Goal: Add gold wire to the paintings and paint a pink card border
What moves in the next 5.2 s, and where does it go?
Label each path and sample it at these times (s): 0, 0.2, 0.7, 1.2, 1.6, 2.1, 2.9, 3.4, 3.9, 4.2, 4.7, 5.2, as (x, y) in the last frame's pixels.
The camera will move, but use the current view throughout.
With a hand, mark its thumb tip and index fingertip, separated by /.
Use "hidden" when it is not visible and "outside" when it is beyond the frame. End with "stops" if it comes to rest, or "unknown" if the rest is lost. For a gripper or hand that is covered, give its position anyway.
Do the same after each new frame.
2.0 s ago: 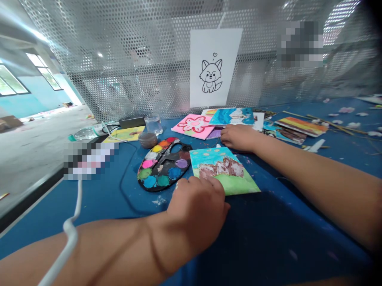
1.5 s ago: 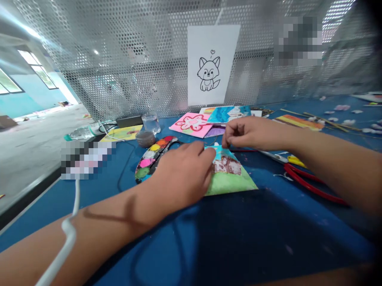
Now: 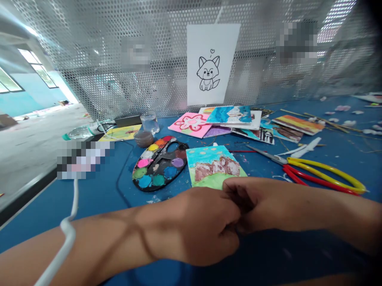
mountain landscape painting: (216, 167) (217, 167) (224, 174) (230, 188) (215, 159) (222, 148) (212, 160) stops
left hand: (231, 232)/(221, 240) (222, 210)/(215, 205) (230, 216)/(230, 218) (255, 248)/(255, 265) (219, 185)/(210, 190) (209, 163)/(211, 163) (216, 197)/(210, 195) (221, 203)/(215, 198) (224, 203)/(216, 198) (224, 204)/(215, 200) stops
right hand: (238, 238)/(227, 214) (231, 180)/(223, 172) (226, 146)/(224, 149) (228, 146)/(227, 148) (223, 140)/(226, 140) (221, 136)/(224, 137) (230, 149)/(223, 152) (232, 162)/(220, 157) (229, 166)/(226, 169) (229, 166)/(227, 169) (229, 167)/(228, 172) (229, 168)/(224, 171)

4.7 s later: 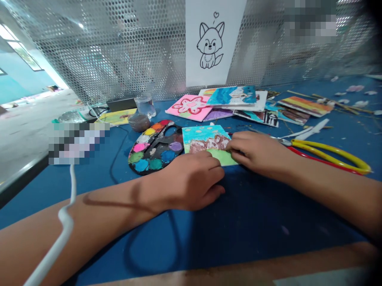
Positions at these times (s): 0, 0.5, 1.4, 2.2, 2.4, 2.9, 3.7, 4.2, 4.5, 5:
left hand: (221, 188)/(212, 184) (221, 188)/(212, 184) (227, 163)/(226, 154) (224, 162)/(225, 153) (224, 159)/(222, 152) (212, 177)/(214, 127) (239, 170)/(230, 149) (236, 171)/(232, 152) stops
right hand: (229, 151)/(227, 156) (228, 151)/(223, 155) (238, 148)/(228, 149) (231, 151)/(231, 154) (229, 150)/(232, 153) (234, 148)/(234, 150) (237, 150)/(238, 151) (235, 148)/(237, 150) (237, 148)/(241, 150) (235, 148)/(241, 151)

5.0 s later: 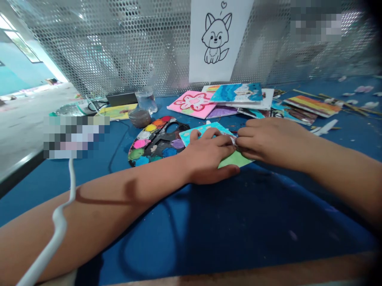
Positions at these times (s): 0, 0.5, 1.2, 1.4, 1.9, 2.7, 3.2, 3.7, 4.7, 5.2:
right hand: (239, 147)/(245, 150) (238, 148)/(242, 150) (236, 149)/(235, 151) (235, 147)/(237, 150) (239, 145)/(240, 149) (242, 149)/(240, 151) (242, 148)/(242, 151) (238, 148)/(242, 150) (245, 150)/(246, 157) (246, 151)/(243, 160)

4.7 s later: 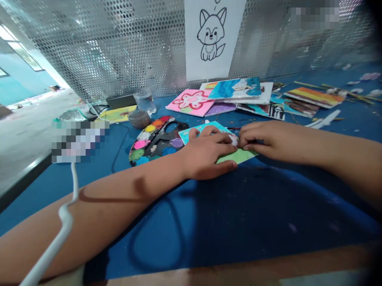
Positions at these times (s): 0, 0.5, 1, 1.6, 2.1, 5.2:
mountain landscape painting: (217, 142) (217, 143) (216, 142) (218, 140) (220, 138) (227, 104)
left hand: (236, 165)/(236, 151) (236, 165)/(238, 152) (236, 165)/(237, 151) (232, 165)/(236, 145) (231, 165)/(240, 145) (197, 131)/(203, 99)
right hand: (244, 145)/(245, 153) (245, 147)/(243, 156) (242, 148)/(239, 154) (246, 137)/(239, 143) (235, 139)/(243, 140) (252, 115)/(254, 107)

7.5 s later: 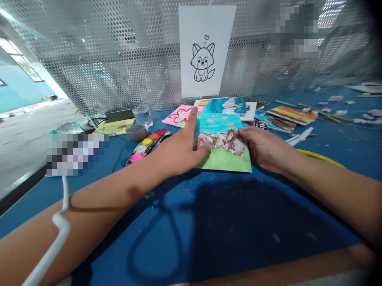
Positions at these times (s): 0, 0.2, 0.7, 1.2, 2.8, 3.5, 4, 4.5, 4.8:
mountain landscape painting: (222, 141) (228, 143) (231, 146) (227, 146) (224, 163) (221, 164) stops
white treasure chest painting: (251, 110) (251, 110) (251, 110) (251, 110) (251, 110) (251, 110) (272, 79) (296, 44) (204, 113)
left hand: (206, 145)/(194, 108) (213, 149)/(199, 110) (214, 150)/(200, 116) (255, 203)/(250, 188) (203, 209)/(216, 203) (206, 197)/(199, 178) (202, 189)/(194, 186) (202, 187)/(203, 184) (188, 156)/(191, 143)
right hand: (233, 134)/(232, 136) (231, 133)/(229, 133) (230, 137)/(225, 133) (229, 135)/(227, 137) (261, 128)/(265, 124) (229, 145)/(236, 151) unknown

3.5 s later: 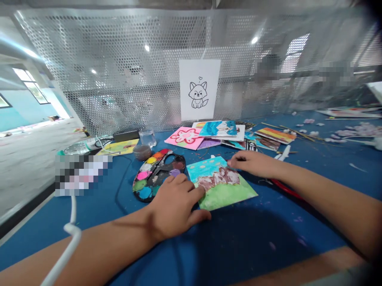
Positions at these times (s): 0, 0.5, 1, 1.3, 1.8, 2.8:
mountain landscape painting: (220, 180) (218, 178) (218, 180) (218, 180) (218, 180) (234, 136)
white treasure chest painting: (240, 132) (253, 110) (266, 88) (205, 138) (213, 156) (201, 144)
left hand: (208, 212)/(201, 194) (205, 204)/(197, 202) (204, 201)/(205, 199) (191, 173)/(193, 161) (187, 171)/(188, 174) (183, 167)/(182, 170)

